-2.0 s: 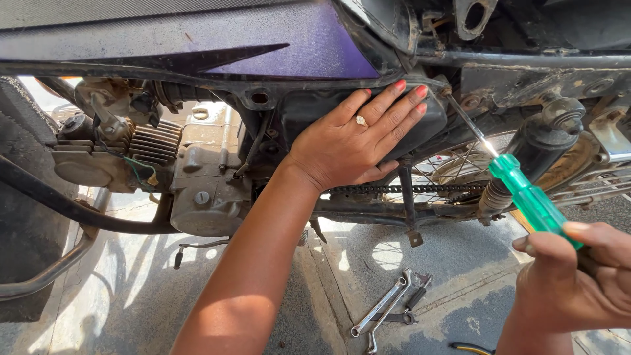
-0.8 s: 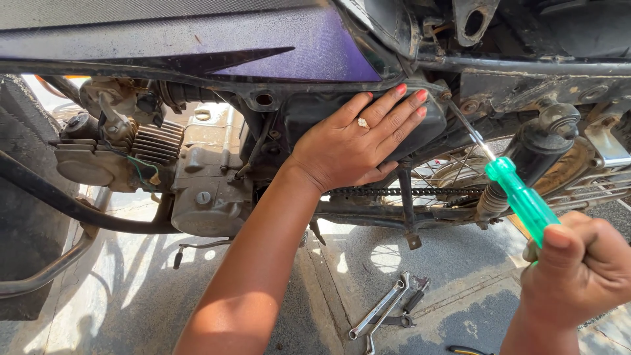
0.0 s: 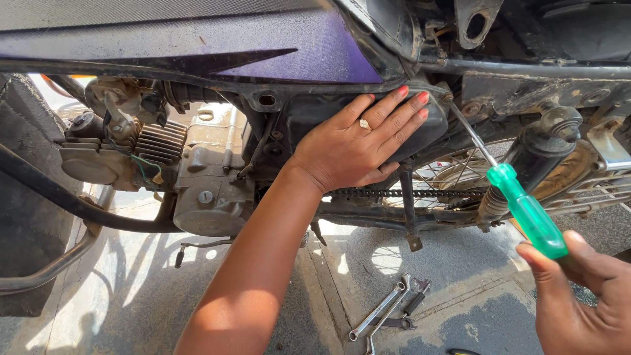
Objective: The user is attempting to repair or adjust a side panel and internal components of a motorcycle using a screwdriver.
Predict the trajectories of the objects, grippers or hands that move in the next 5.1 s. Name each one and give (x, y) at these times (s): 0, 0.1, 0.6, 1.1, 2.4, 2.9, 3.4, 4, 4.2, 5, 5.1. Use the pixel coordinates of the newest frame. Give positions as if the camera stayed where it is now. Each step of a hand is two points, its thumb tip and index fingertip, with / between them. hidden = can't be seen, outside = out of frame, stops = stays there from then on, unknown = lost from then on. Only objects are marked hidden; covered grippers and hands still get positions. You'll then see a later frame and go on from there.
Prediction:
right hand: (534, 255)/(561, 250) (519, 250)/(539, 244) (536, 238)/(536, 263) (548, 244)/(553, 242) (539, 250)/(546, 264) (545, 265)/(560, 256) (528, 263)/(549, 259) (555, 243)/(552, 260) (549, 259)/(563, 246) (535, 244)/(537, 264) (548, 250)/(533, 271)

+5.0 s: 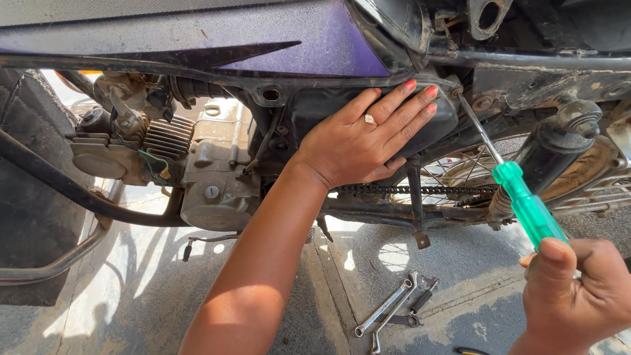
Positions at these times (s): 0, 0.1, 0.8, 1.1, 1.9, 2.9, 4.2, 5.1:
green-handled screwdriver: (510, 177) (511, 177) (513, 173) (512, 176) (491, 180) (514, 170) (534, 167) (526, 168)
right hand: (548, 246)/(549, 266) (563, 254)/(545, 275) (558, 253)/(572, 234) (545, 259)/(558, 254) (538, 259)/(543, 237) (563, 256)/(574, 251) (578, 253)/(600, 240) (568, 254)/(585, 237)

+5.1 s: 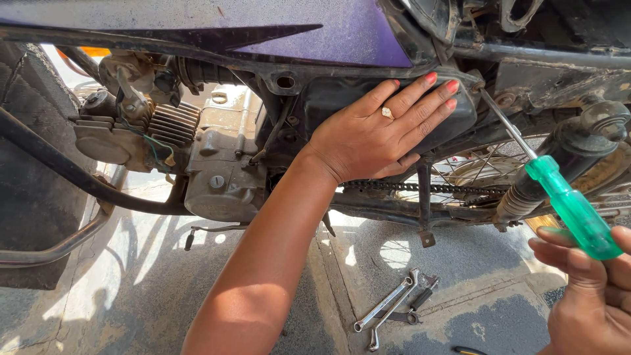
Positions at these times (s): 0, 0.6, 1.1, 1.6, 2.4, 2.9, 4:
right hand: (585, 262)/(603, 246) (595, 263)/(567, 283) (564, 267)/(588, 257) (580, 250)/(581, 255) (594, 262)/(564, 272) (571, 270)/(595, 258) (595, 245)/(574, 251)

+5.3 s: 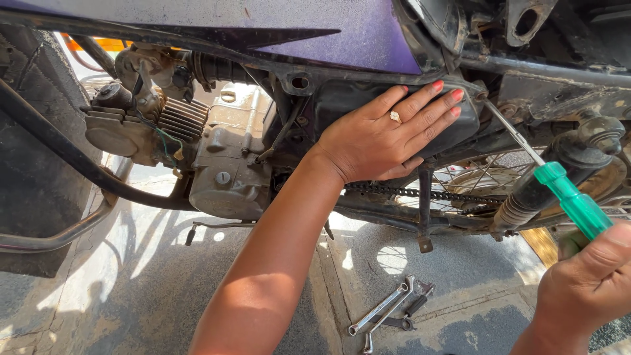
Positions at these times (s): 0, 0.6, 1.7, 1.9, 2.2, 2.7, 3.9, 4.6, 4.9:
green-handled screwdriver: (550, 175) (523, 182) (511, 184) (517, 181) (519, 171) (500, 179) (521, 141) (531, 150) (424, 233)
small rusty screw: (483, 97) (484, 93) (477, 92) (481, 90) (484, 90) (476, 73) (511, 60) (502, 37) hidden
left hand: (420, 156)/(458, 107) (420, 158)/(455, 107) (417, 155)/(460, 107) (417, 154)/(454, 107) (417, 156)/(450, 107) (394, 169)/(428, 136) (265, 290)/(264, 268) (268, 284)/(267, 266) (252, 275)/(247, 253)
right hand: (617, 231)/(571, 252) (523, 231)/(555, 211) (521, 212)/(523, 199) (515, 205)/(531, 192) (525, 196)/(537, 179) (511, 182)/(501, 170) (524, 172)/(546, 153) (534, 139)/(527, 136) (424, 250)/(425, 236)

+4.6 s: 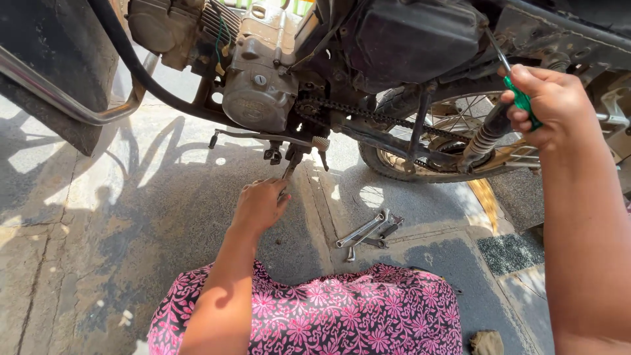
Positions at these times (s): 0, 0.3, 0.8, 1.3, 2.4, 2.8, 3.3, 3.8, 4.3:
green-handled screwdriver: (512, 81) (427, 149) (342, 253) (329, 250) (328, 253) (327, 253) (327, 249) (321, 240) (325, 233)
small rusty screw: (486, 27) hidden hidden hidden (450, 51) (450, 51) hidden hidden hidden
left hand: (288, 197)/(286, 184) (278, 185)/(273, 167) (279, 211)/(273, 207) (280, 250)/(278, 239) (276, 244)/(280, 239) (285, 236)/(284, 235) (306, 237)/(305, 232) (308, 229)/(308, 225) (316, 229)/(316, 224)
right hand: (515, 70)/(509, 73) (427, 161)/(427, 154) (344, 259)/(340, 249) (330, 255)/(330, 249) (329, 259)/(328, 254) (328, 258)/(328, 253) (330, 252)/(330, 248) (329, 249)/(330, 243) (337, 246)/(328, 239)

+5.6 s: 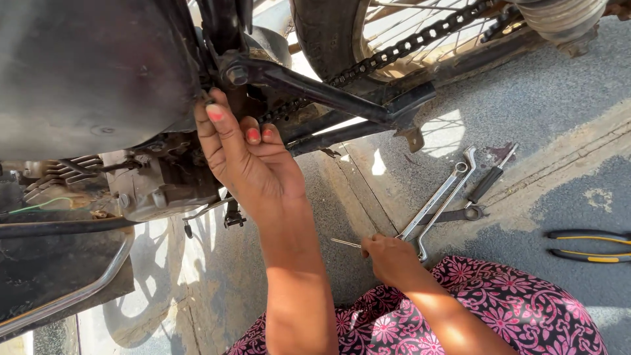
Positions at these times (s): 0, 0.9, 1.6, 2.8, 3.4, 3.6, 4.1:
small dark screw: (206, 98) (220, 91) (216, 89) (211, 93) hidden hidden hidden
left hand: (214, 114)/(211, 102) (225, 101)/(225, 89) (214, 106)/(240, 106) (207, 105)/(239, 106) (205, 106)/(234, 109) (218, 100)/(232, 100) (222, 90)/(234, 94)

